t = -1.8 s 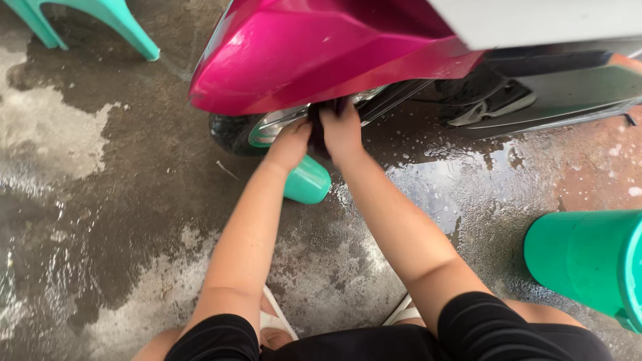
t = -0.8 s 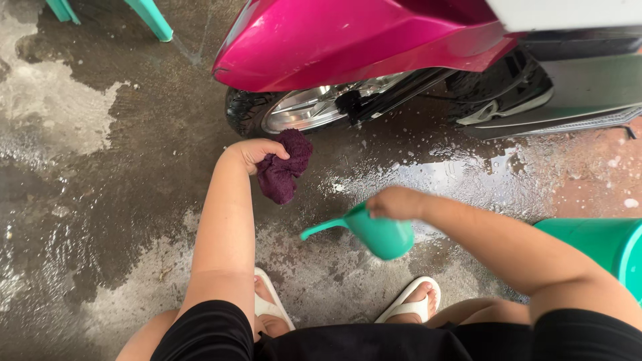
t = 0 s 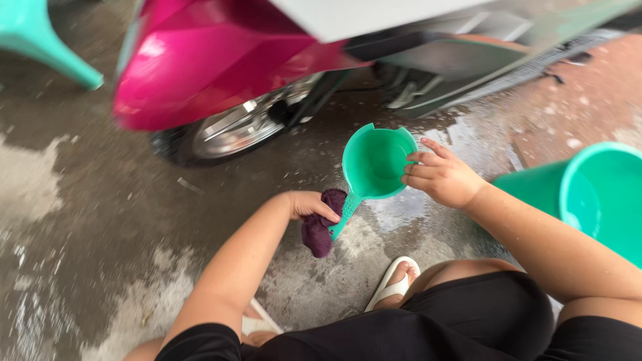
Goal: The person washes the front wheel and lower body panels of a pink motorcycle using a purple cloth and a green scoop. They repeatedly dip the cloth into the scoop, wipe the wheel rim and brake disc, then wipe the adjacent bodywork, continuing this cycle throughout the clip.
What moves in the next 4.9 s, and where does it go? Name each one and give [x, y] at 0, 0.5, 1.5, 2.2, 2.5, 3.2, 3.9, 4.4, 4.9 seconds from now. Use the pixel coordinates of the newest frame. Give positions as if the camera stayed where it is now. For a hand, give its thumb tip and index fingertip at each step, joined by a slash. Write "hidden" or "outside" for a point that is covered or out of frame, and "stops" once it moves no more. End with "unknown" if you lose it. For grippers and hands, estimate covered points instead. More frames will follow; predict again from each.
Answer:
purple cloth: [322, 225] [419, 225] [411, 165] [388, 193] [383, 187] [313, 218] [340, 170] hidden hidden
green plastic scoop: [379, 162] [492, 162] outside outside [462, 169] [303, 219] [319, 222] stops
left hand: [334, 219]/[341, 219] [434, 229]/[432, 223] [423, 158]/[420, 163] [401, 185]/[398, 184] [381, 174]/[388, 172] [306, 213]/[306, 208] [332, 163]/[318, 155] [335, 171]/[325, 156] [334, 183]/[325, 173]
right hand: [421, 185]/[404, 181] [448, 192]/[431, 197] outside outside [512, 190]/[502, 200] [323, 202]/[326, 190] [352, 152]/[320, 162] [369, 56]/[354, 46] [362, 32]/[346, 26]

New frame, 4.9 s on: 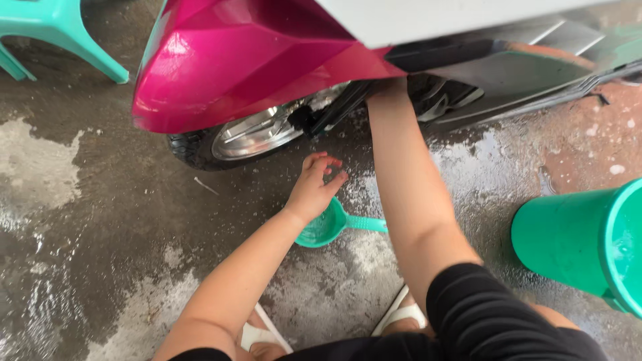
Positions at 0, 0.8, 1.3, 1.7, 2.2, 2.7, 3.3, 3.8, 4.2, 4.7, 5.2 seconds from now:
purple cloth: hidden [362, 131] [339, 138] [322, 142] [301, 148] [293, 140] [314, 114] [305, 126] [299, 135] [291, 146] [336, 158]
left hand: [344, 178]/[337, 166] [322, 170]/[320, 167] [324, 183]/[321, 181] [327, 177]/[323, 175] [319, 166]/[316, 166] [296, 157]/[295, 157] [275, 138]/[280, 124] [277, 144]/[283, 137] [275, 145]/[281, 142] [273, 146]/[289, 137] [322, 147]/[328, 145]
right hand: [393, 20]/[376, 12] [359, 133]/[360, 128] [338, 115]/[350, 107] [348, 101]/[353, 95] [308, 150]/[307, 137] [290, 154]/[291, 150] [307, 118]/[306, 114] [302, 80]/[306, 76] [301, 75]/[306, 70] [290, 153]/[286, 143] [347, 137]/[345, 124]

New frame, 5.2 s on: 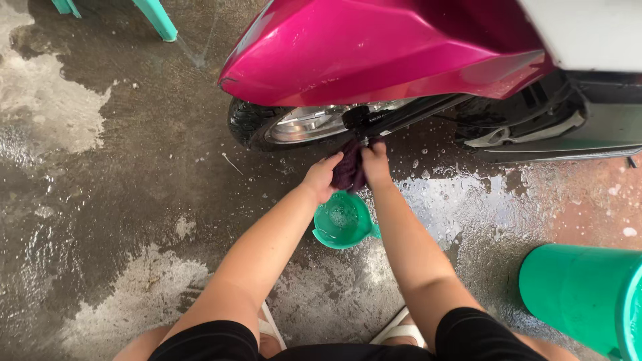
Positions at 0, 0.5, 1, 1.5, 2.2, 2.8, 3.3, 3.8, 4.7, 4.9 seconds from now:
purple cloth: [349, 166] [354, 165] [343, 164] [346, 165] [320, 138] [309, 131] [303, 111] [343, 189] [319, 136] [337, 98]
left hand: [339, 153]/[345, 152] [344, 149]/[345, 148] [335, 156]/[336, 155] [338, 153]/[339, 151] [306, 139]/[311, 137] [290, 131]/[293, 122] [289, 117]/[288, 112] [341, 187]/[342, 189] [301, 145]/[328, 151] [301, 132]/[323, 129]
right hand: [364, 148]/[364, 136] [358, 138]/[359, 131] [353, 151]/[352, 143] [354, 154]/[355, 149] [329, 137]/[333, 125] [318, 135]/[321, 127] [316, 128]/[321, 120] [350, 172]/[347, 173] [328, 139]/[335, 109] [311, 96]/[342, 105]

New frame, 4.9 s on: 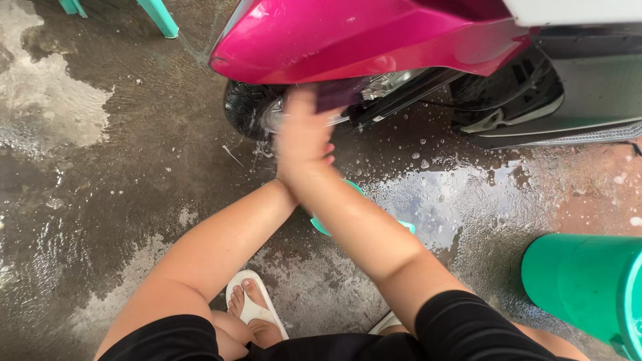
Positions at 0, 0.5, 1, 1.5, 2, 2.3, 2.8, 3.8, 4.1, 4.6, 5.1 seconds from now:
purple cloth: [331, 96] [282, 105] [426, 101] [405, 126] [331, 112] [335, 125] [341, 144] hidden hidden hidden [334, 173]
left hand: [297, 130]/[319, 128] [293, 155]/[302, 156] [284, 157]/[304, 161] [286, 155]/[299, 162] [281, 158]/[289, 167] [276, 159]/[283, 166] [278, 155]/[283, 163] [297, 159]/[300, 163] [298, 160]/[300, 165] [296, 164]/[299, 169] [297, 170]/[300, 173]
right hand: [304, 94]/[337, 104] [274, 123]/[306, 97] [432, 88]/[457, 74] [391, 115]/[421, 103] [330, 92]/[331, 81] [393, 50]/[378, 31] [342, 150]/[347, 135] [402, 91]/[408, 81] [378, 101]/[386, 85] [385, 115]/[384, 95] [346, 162]/[345, 150]

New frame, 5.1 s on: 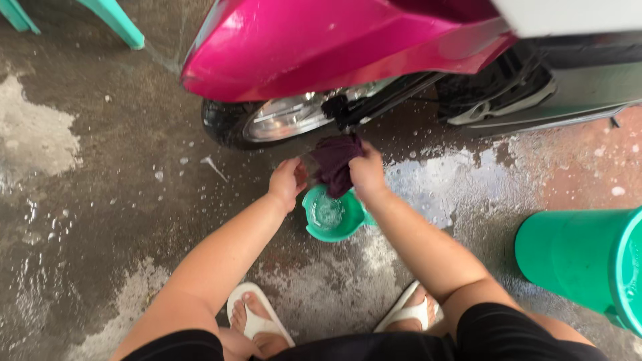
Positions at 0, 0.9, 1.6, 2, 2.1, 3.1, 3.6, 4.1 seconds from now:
purple cloth: [335, 163] [315, 111] [334, 134] [351, 153] [368, 146] [394, 106] [322, 102] [465, 153]
left hand: [296, 161]/[299, 163] [280, 146]/[298, 152] [311, 193]/[309, 188] [312, 159]/[341, 165] [322, 152]/[353, 151] [322, 182]/[347, 190] [298, 178]/[325, 182] [302, 177]/[331, 181]
right hand: [348, 152]/[345, 139] [319, 105]/[328, 87] [311, 217]/[307, 204] [349, 169]/[365, 126] [362, 166]/[390, 113] [337, 154]/[331, 123] [273, 142]/[273, 119] [442, 155]/[432, 154]

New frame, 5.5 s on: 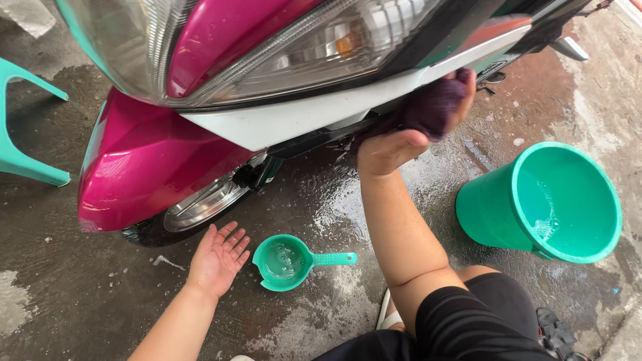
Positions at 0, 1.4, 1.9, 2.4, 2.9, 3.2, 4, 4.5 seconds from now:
purple cloth: [429, 108] [359, 129] [406, 115] [373, 129] [245, 216] [236, 253] [266, 238] [357, 136]
left hand: [211, 225]/[235, 223] [213, 228]/[231, 227] [213, 227]/[231, 225] [198, 237]/[219, 233] [240, 199]/[248, 202] [241, 243]/[234, 244] [262, 218]/[280, 228] [252, 205]/[284, 207]
right hand: [420, 140]/[460, 92] [334, 141]/[338, 118] [400, 108]/[432, 99] [375, 128]/[391, 122] [243, 199]/[235, 204] [243, 232]/[243, 238] [280, 219]/[280, 199] [317, 149]/[316, 132]

